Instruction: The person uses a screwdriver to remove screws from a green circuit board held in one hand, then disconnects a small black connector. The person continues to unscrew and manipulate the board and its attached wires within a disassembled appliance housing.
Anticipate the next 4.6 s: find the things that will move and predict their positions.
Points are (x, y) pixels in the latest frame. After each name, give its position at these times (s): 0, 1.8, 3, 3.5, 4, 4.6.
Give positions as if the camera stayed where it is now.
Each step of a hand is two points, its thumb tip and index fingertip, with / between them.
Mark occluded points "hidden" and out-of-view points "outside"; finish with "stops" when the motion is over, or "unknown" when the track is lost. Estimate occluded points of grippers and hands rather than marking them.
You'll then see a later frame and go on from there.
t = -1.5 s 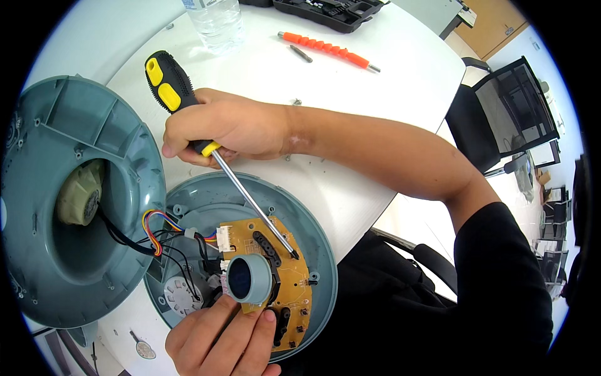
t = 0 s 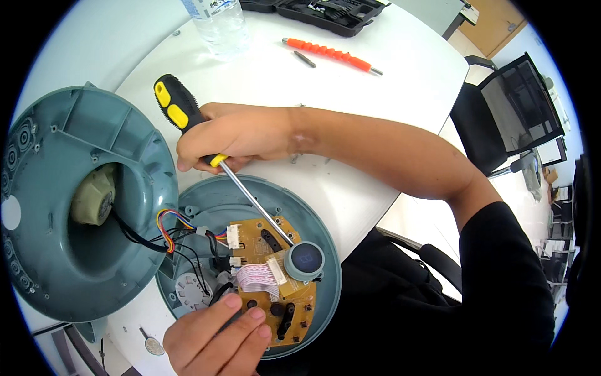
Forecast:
black and yellow screwdriver: (221, 164) (219, 125) (216, 153) (215, 119) (224, 72) (243, 54)
green and tan circuit board: (273, 282) (273, 282) (273, 282) (273, 282) (265, 279) (188, 276)
round teal display knob with black base: (304, 261) (304, 261) (304, 261) (304, 261) (304, 261) (145, 224)
left hand: outside/(259, 328) (238, 298)/(247, 285) (220, 306)/(243, 276) (283, 331)/(246, 280) (278, 324)/(280, 291) (173, 345)/(140, 263)
right hand: (179, 165)/(209, 170) (176, 104)/(208, 128) (168, 149)/(201, 161) (179, 96)/(208, 123) (207, 44)/(222, 66) (237, 12)/(241, 39)

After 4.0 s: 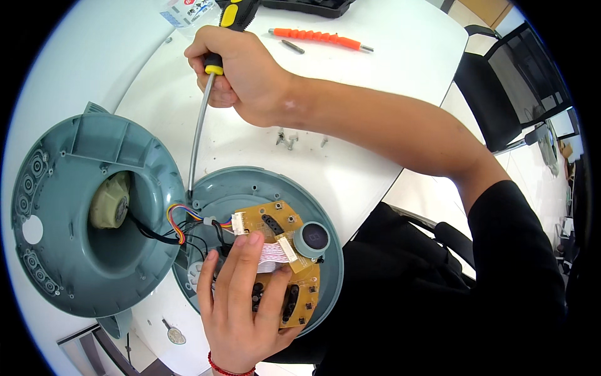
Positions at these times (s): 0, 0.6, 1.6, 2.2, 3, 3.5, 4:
black and yellow screwdriver: (212, 75) (225, 56) (237, 257) (251, 256) (263, 261) (258, 269) (251, 265)
green and tan circuit board: (276, 263) (201, 264) (156, 237) (154, 237) (152, 230) stops
round teal display knob with black base: (312, 240) (159, 219) hidden hidden hidden hidden hidden
left hand: (291, 306)/(287, 274) (186, 327)/(158, 256) (125, 294)/(126, 237) (127, 295)/(129, 236) (162, 290)/(151, 233) (154, 301)/(151, 236) (157, 283)/(144, 239)
right hand: (192, 53)/(208, 71) (211, 19)/(220, 43) (246, 250)/(240, 262) (255, 258)/(249, 270) (270, 266)/(265, 277) (258, 267)/(252, 286) (253, 263)/(247, 272)

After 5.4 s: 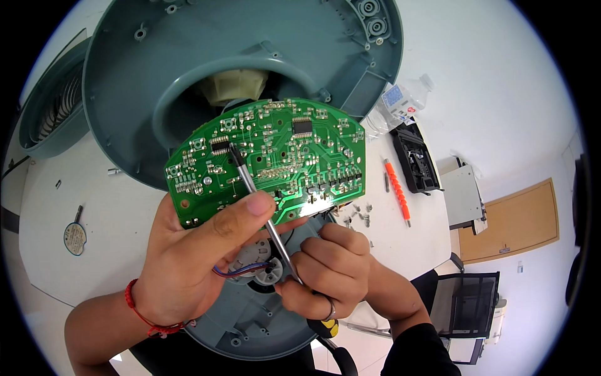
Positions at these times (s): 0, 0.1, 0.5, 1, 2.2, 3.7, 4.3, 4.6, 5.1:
black and yellow screwdriver: (295, 275) (298, 275) (301, 278) (298, 274) (301, 282) (308, 283) (319, 284) (324, 287) (341, 285)
round teal display knob with black base: hidden hidden hidden (239, 111) (237, 118) (230, 118) (229, 121) (228, 121) (222, 127)
left hand: (254, 196)/(269, 153) (258, 198)/(271, 154) (270, 202)/(274, 155) (267, 207)/(269, 150) (272, 214)/(279, 172) (261, 210)/(273, 160) (270, 213)/(272, 156) (274, 214)/(271, 155) (284, 220)/(277, 161)
right hand: (286, 273)/(287, 283) (288, 275)/(289, 284) (290, 281)/(295, 286) (290, 273)/(296, 281) (291, 290)/(301, 293) (301, 294)/(312, 289) (324, 288)/(321, 289) (329, 297)/(324, 291) (346, 302)/(342, 299)

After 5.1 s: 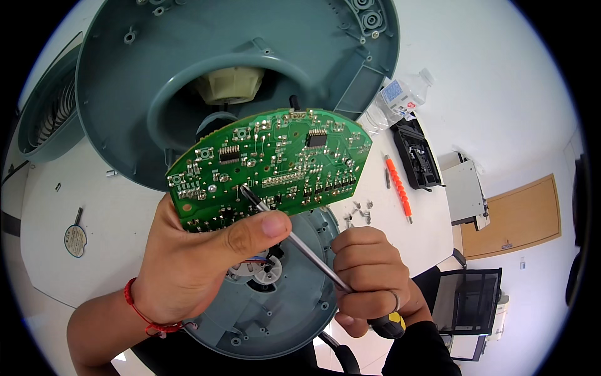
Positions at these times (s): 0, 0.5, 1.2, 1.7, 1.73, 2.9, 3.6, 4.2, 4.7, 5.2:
black and yellow screwdriver: (340, 284) (313, 292) (313, 297) (315, 298) (315, 298) (316, 296) (317, 285) (316, 277) (316, 273) (313, 281)
green and tan circuit board: (270, 167) (271, 167) (272, 174) (277, 180) (277, 180) (272, 175) (267, 169) (260, 161) (260, 159) hidden
round teal display knob with black base: (216, 125) (216, 123) (222, 127) (228, 132) (228, 132) (222, 129) (217, 123) hidden hidden hidden
left hand: (280, 218)/(273, 158) (275, 221)/(275, 158) (277, 235)/(278, 163) (281, 242)/(283, 174) (280, 241)/(284, 174) (276, 237)/(282, 166) (271, 218)/(275, 165) (259, 206)/(270, 164) (254, 202)/(267, 165) unknown
right hand: (346, 301)/(341, 297) (312, 295)/(318, 298) (309, 301)/(318, 304) (305, 308)/(316, 308) (305, 309)/(316, 308) (304, 304)/(317, 303) (316, 284)/(317, 292) (306, 280)/(318, 287) (314, 302)/(315, 281) (298, 298)/(320, 295)

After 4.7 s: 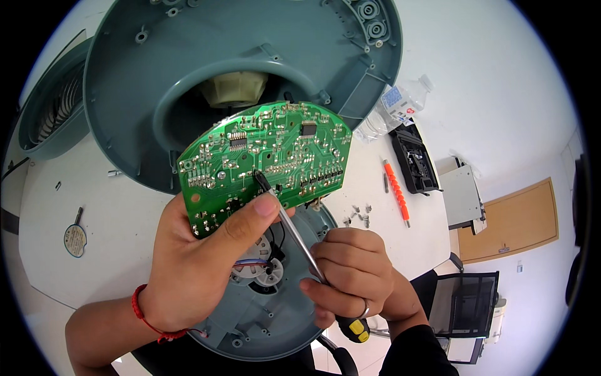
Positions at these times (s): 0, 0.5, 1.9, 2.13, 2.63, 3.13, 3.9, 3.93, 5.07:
black and yellow screwdriver: (318, 274) (315, 283) (298, 281) (299, 284) (296, 283) (298, 284) (297, 289) (295, 289) (304, 288)
round teal display knob with black base: hidden hidden hidden (220, 126) hidden hidden (220, 133) (221, 133) (212, 134)
right hand: (316, 304)/(317, 282) (299, 300)/(322, 296) (309, 284)/(308, 296) (309, 288)/(308, 298) (307, 286)/(305, 299) (304, 286)/(302, 298) (306, 294)/(311, 302) (305, 294)/(311, 302) (306, 293)/(322, 303)

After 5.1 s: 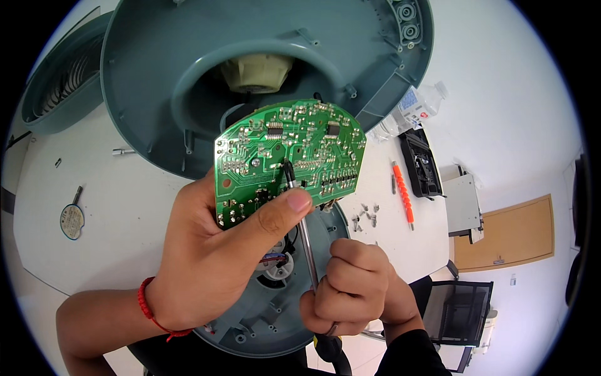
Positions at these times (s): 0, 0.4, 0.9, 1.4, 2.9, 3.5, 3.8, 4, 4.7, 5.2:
black and yellow screwdriver: (315, 284) (306, 282) (332, 275) (342, 269) (337, 265) (308, 287) (347, 263) (327, 274) (357, 270) (349, 264)
green and tan circuit board: (289, 158) (287, 153) (275, 147) (270, 150) (270, 151) (270, 144) (273, 153) (276, 153) (268, 150) (280, 151)
left hand: (296, 200)/(303, 170) (293, 201)/(301, 168) (252, 189)/(283, 152) (177, 140)/(255, 135) (184, 134)/(248, 129) (164, 142)/(218, 127) (183, 137)/(252, 130) (184, 144)/(256, 130) (192, 132)/(256, 127) (205, 127)/(253, 122)
right hand: (316, 289)/(332, 300) (310, 284)/(318, 295) (316, 300)/(325, 293) (332, 320)/(333, 289) (318, 313)/(322, 281) (299, 300)/(301, 292) (313, 294)/(323, 275) (307, 303)/(315, 283) (339, 305)/(341, 282) (335, 306)/(334, 271)

